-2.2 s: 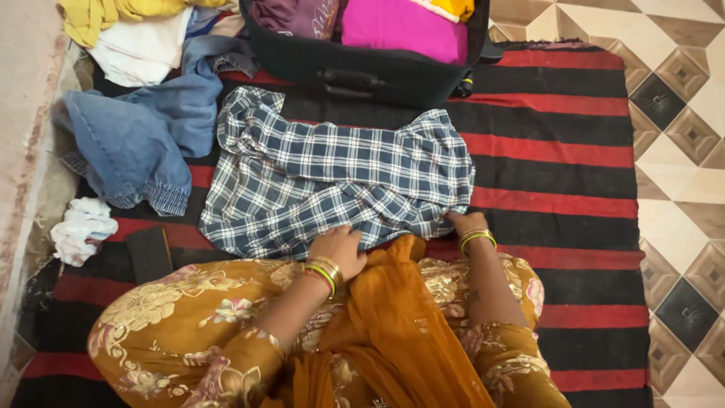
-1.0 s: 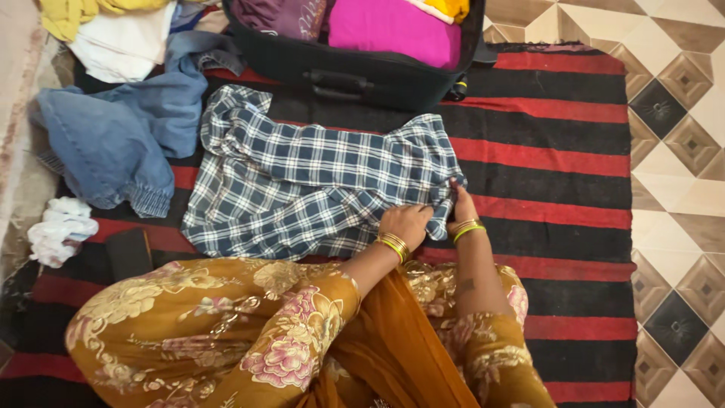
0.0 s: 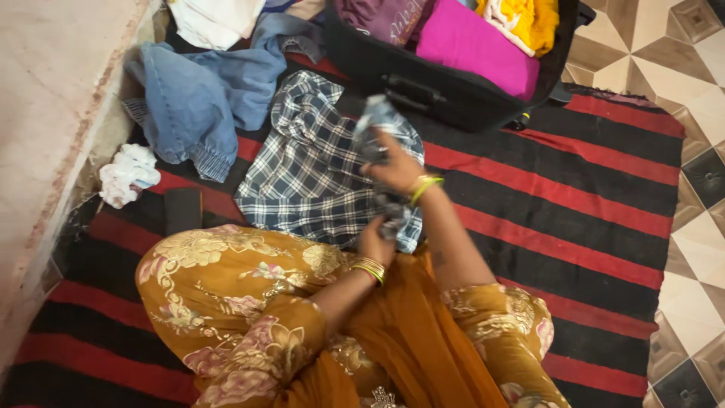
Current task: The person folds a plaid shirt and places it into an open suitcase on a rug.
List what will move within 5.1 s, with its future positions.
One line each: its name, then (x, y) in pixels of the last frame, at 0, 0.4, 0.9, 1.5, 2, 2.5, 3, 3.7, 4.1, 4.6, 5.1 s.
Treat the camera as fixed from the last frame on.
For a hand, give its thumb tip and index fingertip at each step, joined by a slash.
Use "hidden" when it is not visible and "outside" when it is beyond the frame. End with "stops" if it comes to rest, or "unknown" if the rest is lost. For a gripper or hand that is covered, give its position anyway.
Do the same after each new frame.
blue and white plaid shirt: (338, 172) (328, 175) (331, 172) (326, 169) (326, 167) (329, 173) (324, 175) (335, 176) (337, 179) (340, 171) (436, 187)
left hand: (395, 231)/(392, 218) (368, 220)/(358, 211) (371, 228)/(362, 218) (405, 229)/(374, 201) (385, 228)/(369, 214) (402, 260)/(402, 238) (383, 240)/(373, 218) (397, 173)/(390, 166) (345, 153)/(336, 146) (380, 197)/(375, 171) (358, 200)/(349, 179)
right hand: (368, 167)/(377, 127) (401, 184)/(407, 173) (396, 217)/(414, 215) (382, 241)/(385, 208) (423, 165)/(421, 158) (406, 156)/(403, 142) (415, 196)/(395, 179) (413, 204)/(421, 201) (401, 214)/(403, 209) (433, 199)/(435, 187) (532, 203)/(530, 205)

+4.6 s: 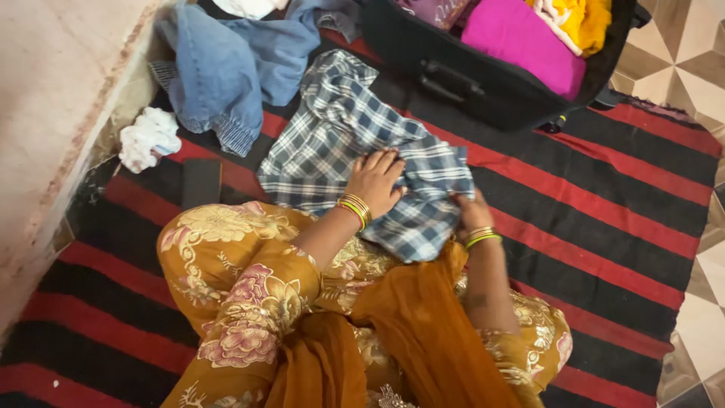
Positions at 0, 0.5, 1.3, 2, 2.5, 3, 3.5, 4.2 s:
blue and white plaid shirt: (364, 159) (461, 184) (462, 198) (458, 193) (453, 191) stops
left hand: (404, 190)/(401, 162) (380, 191)/(372, 168) (375, 194)/(362, 183) (380, 123)/(377, 128) (388, 210)/(379, 195) (357, 197)/(341, 181) (405, 227)/(408, 228) (390, 234)/(401, 232)
right hand: (456, 196)/(459, 185) (558, 211)/(555, 212) (539, 237)/(553, 251) (534, 240)/(542, 249) (522, 239)/(529, 254) (518, 250)/(524, 258) (532, 274)/(515, 248) (523, 291)/(523, 262)

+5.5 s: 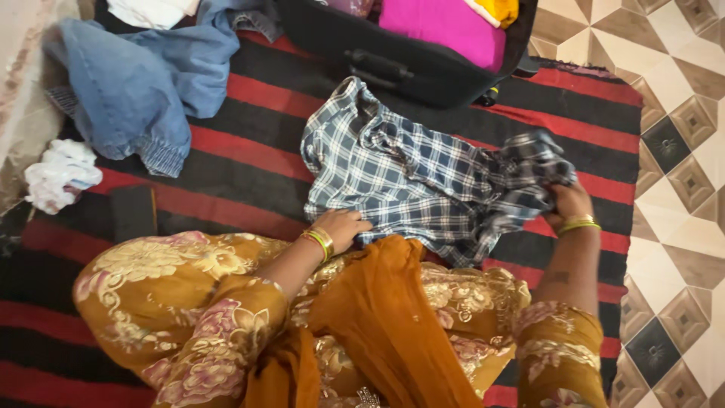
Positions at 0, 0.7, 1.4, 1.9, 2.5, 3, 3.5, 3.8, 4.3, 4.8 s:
blue and white plaid shirt: (428, 184) (434, 188) (433, 191) (359, 178) (358, 187) (350, 180) (363, 169) (362, 166) (359, 167) (358, 160)
left hand: (351, 234)/(369, 229) (345, 204)/(339, 184) (320, 161)/(296, 146) (227, 134)/(200, 115) (245, 93)/(233, 83) (284, 102)/(262, 87) (237, 72)/(222, 79) (251, 47)/(235, 55) (261, 96)/(263, 85) (286, 74)/(279, 58)
right hand: (549, 185)/(549, 173) (512, 219)/(538, 213) (492, 219)/(528, 210) (448, 223)/(472, 196) (480, 198)/(489, 196) (446, 150)/(460, 134) (498, 151)/(501, 153) (499, 144)/(506, 143) (479, 172)/(483, 170) (487, 156)/(500, 142)

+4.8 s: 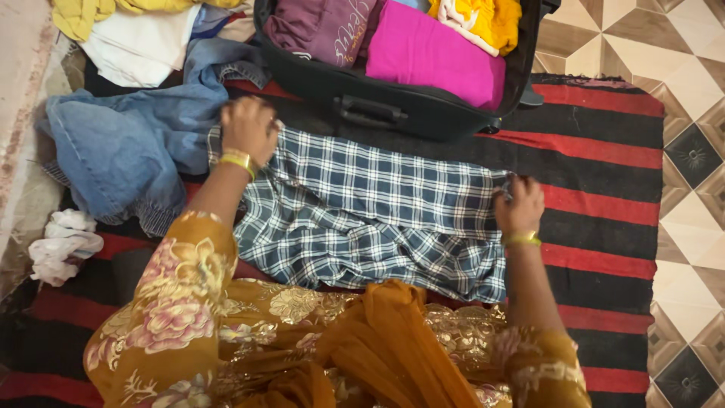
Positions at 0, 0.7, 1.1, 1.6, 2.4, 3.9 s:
left hand: (280, 132)/(272, 117) (293, 184)/(292, 143) (342, 186)/(324, 156) (313, 184)/(299, 155) (328, 260)/(327, 240) (315, 291)/(323, 270)
right hand: (499, 190)/(512, 174) (504, 209)/(533, 198) (407, 204)/(427, 173) (514, 235)/(534, 238) (519, 299)/(533, 296) (517, 296)/(520, 280)

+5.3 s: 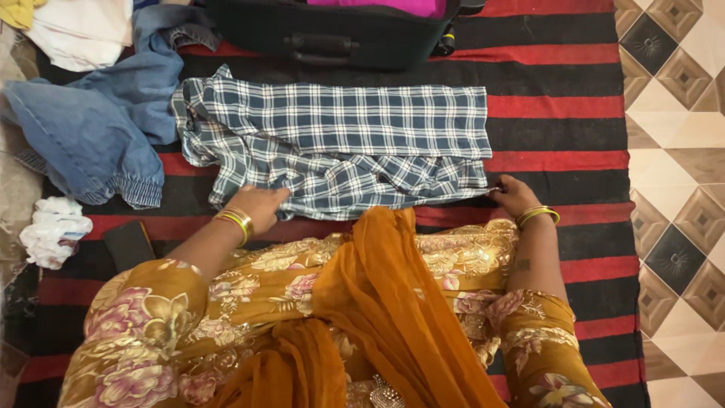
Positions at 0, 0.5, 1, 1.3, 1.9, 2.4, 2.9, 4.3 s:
blue and white plaid shirt: (335, 147) (334, 132) (334, 136) (338, 136) (336, 138) (328, 137) (329, 137) (342, 137)
left hand: (271, 216)/(281, 197) (262, 159)/(248, 145) (252, 148)/(244, 147) (256, 151)/(248, 149) (308, 178)/(291, 141) (261, 160)/(231, 129) (247, 158)/(214, 130) (214, 85)/(212, 67)
right hand: (490, 195)/(492, 189) (485, 158)/(493, 163) (485, 160)/(496, 163) (482, 163)/(495, 165) (357, 186)/(371, 147) (400, 165)/(421, 136) (440, 161)/(467, 141) (441, 160)/(467, 140)

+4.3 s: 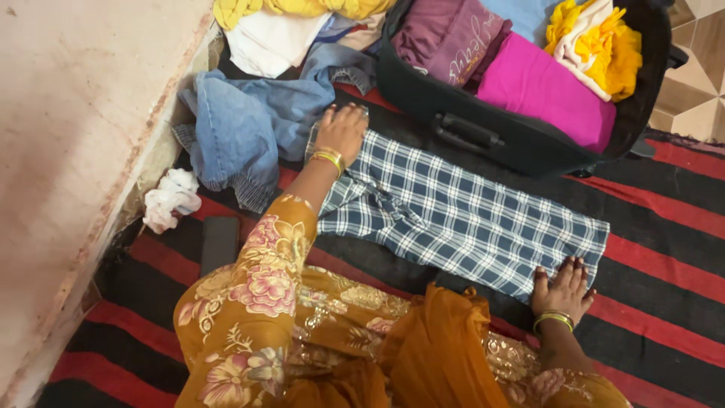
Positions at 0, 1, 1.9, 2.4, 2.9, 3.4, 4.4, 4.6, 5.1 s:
left hand: (362, 129)/(367, 115) (325, 108)/(320, 102) (327, 174)/(315, 180) (320, 169)/(321, 174) (328, 178)/(321, 184) (311, 177)/(286, 183) (374, 185)/(368, 156) (371, 184)/(364, 157) (363, 178)/(349, 158)
right hand: (540, 268)/(574, 258) (543, 265)/(577, 256) (543, 266)/(576, 257) (545, 267)/(579, 258) (546, 269)/(579, 260) (544, 266)/(577, 257) (541, 260)/(574, 250) (541, 256)/(575, 246) (572, 285)/(559, 310)

